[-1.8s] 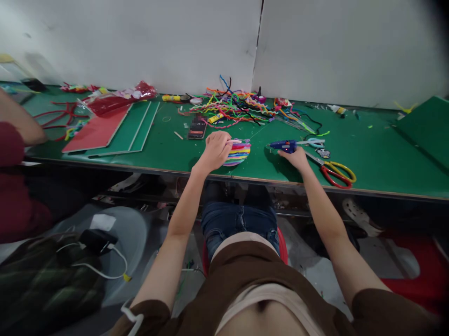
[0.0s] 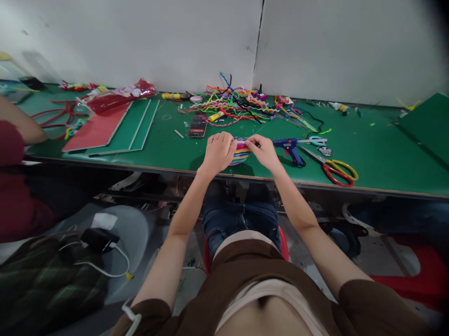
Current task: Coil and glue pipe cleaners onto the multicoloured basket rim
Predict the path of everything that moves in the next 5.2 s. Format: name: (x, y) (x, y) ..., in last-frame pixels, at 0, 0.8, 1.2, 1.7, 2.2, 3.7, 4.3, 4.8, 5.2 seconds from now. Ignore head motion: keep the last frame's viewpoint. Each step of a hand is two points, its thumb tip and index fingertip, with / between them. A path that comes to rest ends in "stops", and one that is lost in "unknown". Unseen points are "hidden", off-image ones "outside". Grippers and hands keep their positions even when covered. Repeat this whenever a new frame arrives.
blue hot glue gun: (290, 147) (290, 147) (290, 147) (290, 147) (290, 147) (265, 161) (258, 159) stops
left hand: (235, 141)/(233, 144) (234, 142)/(233, 146) (233, 142)/(233, 146) (230, 144)/(228, 149) (226, 143)/(225, 149) (229, 142)/(235, 140) (229, 142)/(230, 144) stops
right hand: (246, 142)/(247, 147) (245, 144)/(243, 145) (247, 142)/(242, 145) (241, 148)/(241, 135) (237, 148)/(239, 137) (257, 165)/(265, 170) (251, 163)/(260, 169) (250, 161)/(257, 166) (250, 161)/(256, 165)

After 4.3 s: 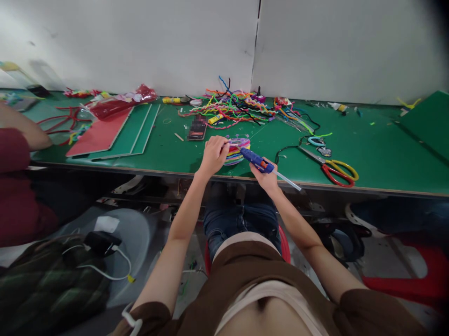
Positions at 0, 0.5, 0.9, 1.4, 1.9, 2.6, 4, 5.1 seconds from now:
blue hot glue gun: (257, 161) (256, 158) (257, 158) (258, 159) (260, 154) (281, 145) hidden (283, 147)
left hand: (228, 144)/(229, 147) (226, 143)/(228, 147) (226, 142)/(228, 147) (227, 142)/(228, 147) (226, 143)/(228, 147) (229, 145)/(231, 147) (228, 148)/(231, 149) (224, 158)/(227, 150)
right hand: (250, 164)/(259, 170) (249, 163)/(256, 167) (249, 162)/(255, 166) (250, 163)/(257, 166) (253, 159)/(258, 163) (274, 151)/(284, 149) (238, 147)/(233, 138) (245, 158)/(255, 144)

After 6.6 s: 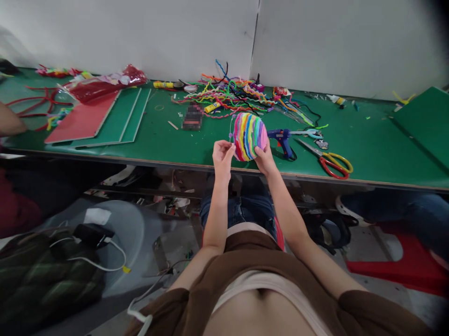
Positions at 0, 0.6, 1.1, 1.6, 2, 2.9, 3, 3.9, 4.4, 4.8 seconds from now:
left hand: (234, 144)/(229, 145) (222, 144)/(214, 145) (217, 145)/(214, 141) (227, 147)/(229, 146) (199, 147)/(202, 145) (217, 144)/(221, 142) (219, 144)/(222, 142) (234, 148)/(231, 148) (236, 147)/(237, 152) (236, 145)/(238, 149)

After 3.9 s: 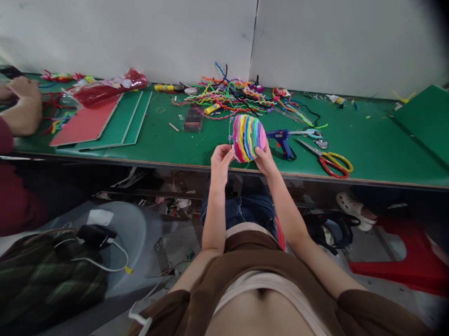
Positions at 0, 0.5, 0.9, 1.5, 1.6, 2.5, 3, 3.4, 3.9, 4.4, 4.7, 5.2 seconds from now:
multicoloured pipe cleaner basket: (248, 138) (248, 138) (250, 137) (252, 136) (252, 136) (250, 136) (249, 137) (259, 132) (246, 127) (257, 129) (250, 132) (240, 136)
left hand: (234, 148)/(230, 148) (235, 148)/(236, 152) (235, 146)/(237, 149) (239, 144)/(237, 153) (240, 144)/(238, 152) (237, 144)/(238, 147) (236, 144)/(238, 146) (243, 149)/(241, 144) (251, 152)/(259, 152) (232, 148)/(232, 144) (213, 147)/(205, 138) (213, 160)/(209, 154)
right hand: (255, 147)/(258, 131) (256, 147)/(258, 131) (257, 145)/(257, 131) (257, 145)/(258, 134) (257, 145)/(258, 134) (255, 147)/(260, 134) (254, 148)/(260, 132) (267, 140)/(260, 133) (270, 138)/(254, 135) (265, 139)/(256, 137) (264, 135)/(253, 135) (255, 136)/(260, 132)

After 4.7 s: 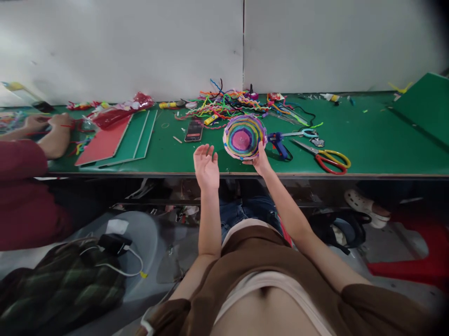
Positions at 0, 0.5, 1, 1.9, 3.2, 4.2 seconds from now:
multicoloured pipe cleaner basket: (245, 137) (236, 142) stops
left hand: (210, 155)/(203, 147) (208, 166)/(206, 161) (219, 171)/(217, 164) (237, 172)/(239, 168) (238, 182)/(229, 169) (249, 177)/(251, 163)
right hand: (257, 139)/(249, 140) (249, 141)/(254, 137) (228, 169)/(224, 168) (243, 169)/(244, 172) (240, 183)/(238, 181) (252, 168)/(252, 176)

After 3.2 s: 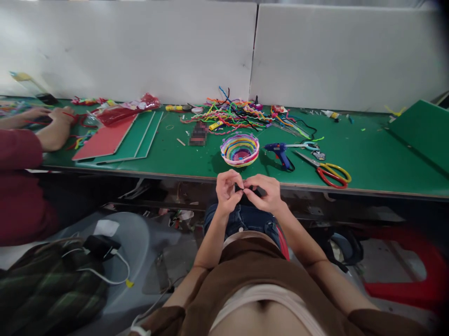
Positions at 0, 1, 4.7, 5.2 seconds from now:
left hand: (243, 189)/(236, 176) (252, 185)/(257, 171) (205, 156)/(202, 148) (222, 169)/(223, 163)
right hand: (244, 190)/(243, 188) (256, 176)/(255, 184) (253, 116)/(260, 114) (286, 164)/(279, 155)

